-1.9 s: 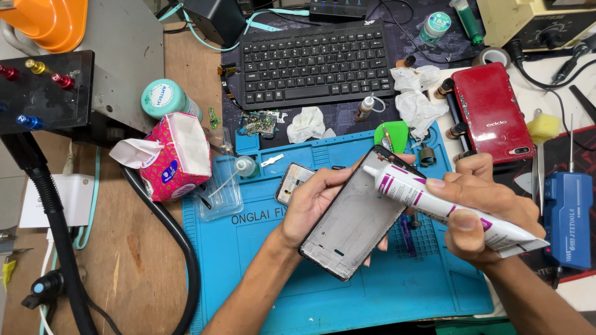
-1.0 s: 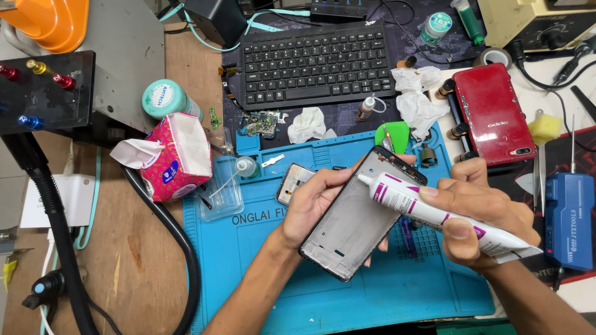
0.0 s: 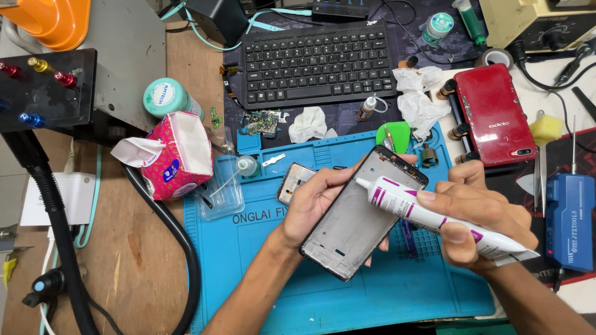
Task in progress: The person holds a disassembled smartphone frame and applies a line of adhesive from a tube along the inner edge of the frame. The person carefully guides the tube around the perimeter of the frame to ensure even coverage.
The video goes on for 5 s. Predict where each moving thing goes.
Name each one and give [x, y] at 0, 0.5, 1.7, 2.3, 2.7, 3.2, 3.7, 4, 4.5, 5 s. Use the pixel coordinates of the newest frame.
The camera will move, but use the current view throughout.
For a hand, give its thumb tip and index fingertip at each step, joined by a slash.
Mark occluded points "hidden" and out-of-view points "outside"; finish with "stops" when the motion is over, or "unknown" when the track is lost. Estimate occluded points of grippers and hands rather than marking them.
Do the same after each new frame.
black and silver smartphone frame: [362, 214] [363, 215] [348, 186] [391, 171] [394, 171] stops
white and purple adhesive tube: [443, 220] [442, 222] [491, 132] [431, 170] [439, 175] [441, 178] [441, 178] [437, 180] [436, 184] [435, 185]
left hand: [351, 171]/[398, 157] [352, 170]/[397, 161] [309, 135]/[374, 143] [327, 148]/[385, 134] [336, 154]/[392, 138] [337, 155]/[397, 143] stops
right hand: [449, 218]/[421, 195] [450, 223]/[425, 197] [526, 131]/[487, 112] [430, 171]/[424, 146] [440, 176]/[434, 152] [444, 176]/[436, 154] [444, 176]/[437, 155] [440, 177]/[435, 165] [438, 181]/[433, 167] [437, 183]/[434, 168]

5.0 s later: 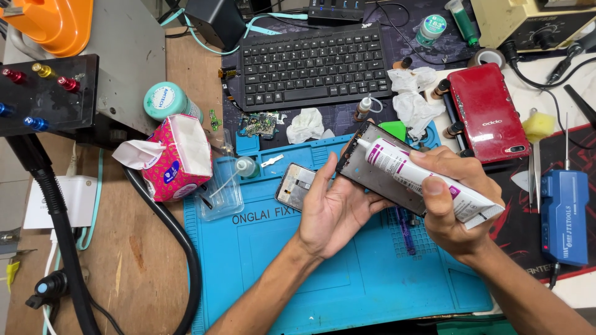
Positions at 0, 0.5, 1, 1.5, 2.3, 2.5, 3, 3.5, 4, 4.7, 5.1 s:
white and purple adhesive tube: [429, 181] [429, 182] [421, 194] [414, 203] [414, 201] [415, 200] [415, 199] [417, 199] [423, 197] [429, 192] [434, 187]
left hand: [334, 153]/[390, 140] [334, 154]/[394, 145] [331, 153]/[390, 145] [333, 154]/[387, 149] [336, 155]/[391, 149] [335, 154]/[394, 150] [337, 155]/[392, 150] [337, 155]/[395, 151] stops
right hand: [430, 178]/[428, 165] [429, 181]/[423, 165] [424, 191]/[415, 175] [413, 205]/[400, 187] [413, 204]/[400, 185] [414, 202]/[404, 185] [414, 202]/[405, 185] [417, 201]/[407, 186] [423, 196]/[412, 176] [432, 189]/[422, 173] [436, 185]/[430, 166]

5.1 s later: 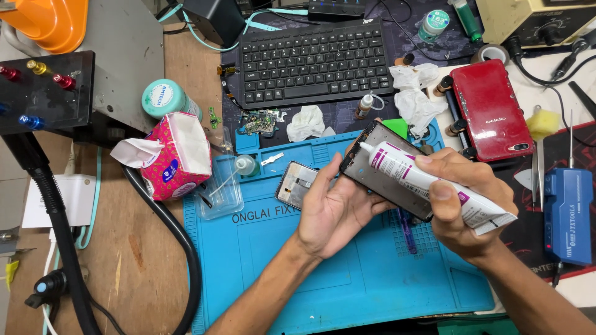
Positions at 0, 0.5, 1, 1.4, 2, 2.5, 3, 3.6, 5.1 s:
black and silver smartphone frame: [395, 171] [394, 172] [393, 171] [392, 169] [392, 168] [396, 182] [396, 182] [396, 183] [371, 154]
white and purple adhesive tube: [437, 186] [435, 189] [429, 193] [424, 197] [424, 203] [441, 188] [437, 189] [434, 193] [511, 158]
left hand: [339, 155]/[398, 145] [339, 155]/[398, 146] [339, 155]/[396, 145] [338, 154]/[396, 146] [338, 154]/[384, 140] [342, 156]/[357, 143] [346, 159]/[357, 144] [346, 159]/[357, 144] [301, 137]/[345, 120]
right hand: [438, 183]/[433, 165] [435, 186]/[428, 170] [431, 190]/[421, 174] [426, 197]/[416, 180] [426, 200]/[410, 187] [441, 183]/[434, 168] [433, 185]/[429, 169] [433, 190]/[424, 175] [525, 167]/[522, 137]

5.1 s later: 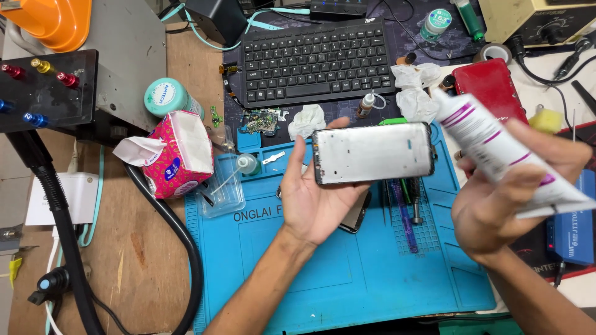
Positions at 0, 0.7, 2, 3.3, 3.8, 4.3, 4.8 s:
black and silver smartphone frame: [372, 154] [390, 160] [374, 155] stops
white and purple adhesive tube: [512, 158] [517, 122] [395, 218] [398, 215] [401, 214] stops
left hand: [302, 136]/[347, 120] [336, 165]/[380, 130] [338, 154]/[361, 134] stops
right hand: [527, 167]/[524, 137] [564, 129]/[512, 97] [389, 220]/[376, 203] [391, 216]/[378, 199] [393, 216]/[382, 198] [396, 214]/[385, 196] [398, 214]/[387, 195]

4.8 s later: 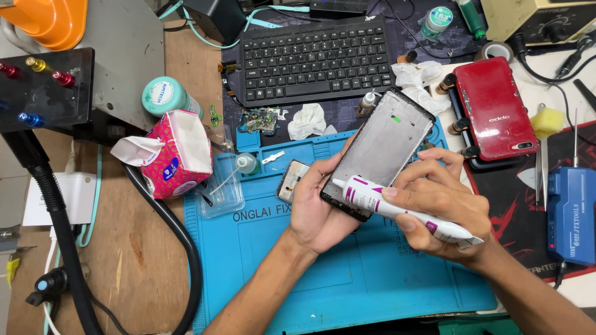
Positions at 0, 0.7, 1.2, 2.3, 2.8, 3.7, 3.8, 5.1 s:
black and silver smartphone frame: [377, 155] [379, 156] [380, 156] [380, 157] [382, 157] [383, 158] [382, 157] [371, 181]
white and purple adhesive tube: [406, 211] [408, 212] [411, 211] [415, 210] [418, 208] [425, 203] [424, 205] [461, 187]
right hand: [398, 213]/[387, 194] [402, 212]/[389, 193] [405, 208]/[393, 192] [408, 207]/[398, 190] [410, 204]/[402, 187] [416, 201]/[409, 183] [416, 202]/[409, 184] [452, 181]/[446, 162]

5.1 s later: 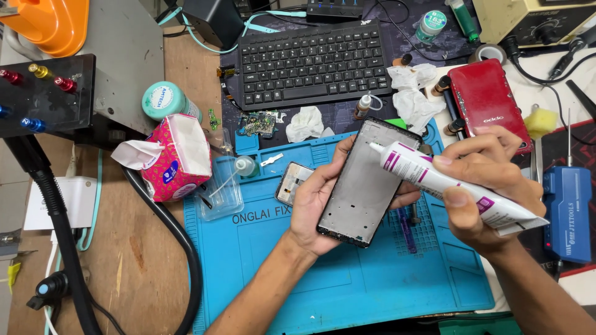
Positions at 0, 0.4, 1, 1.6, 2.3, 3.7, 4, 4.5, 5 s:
white and purple adhesive tube: [457, 189] [472, 177] [464, 183] [463, 184] [463, 186] [413, 219] stops
left hand: [346, 159]/[365, 138] [352, 162]/[378, 140] [353, 163]/[379, 141] [352, 165]/[378, 144] [354, 166]/[376, 147] [337, 155]/[361, 140] stops
right hand: [448, 183]/[443, 164] [463, 168]/[460, 151] [456, 172]/[452, 160] [452, 174]/[444, 165] [450, 177]/[439, 164] [402, 221]/[389, 202] stops

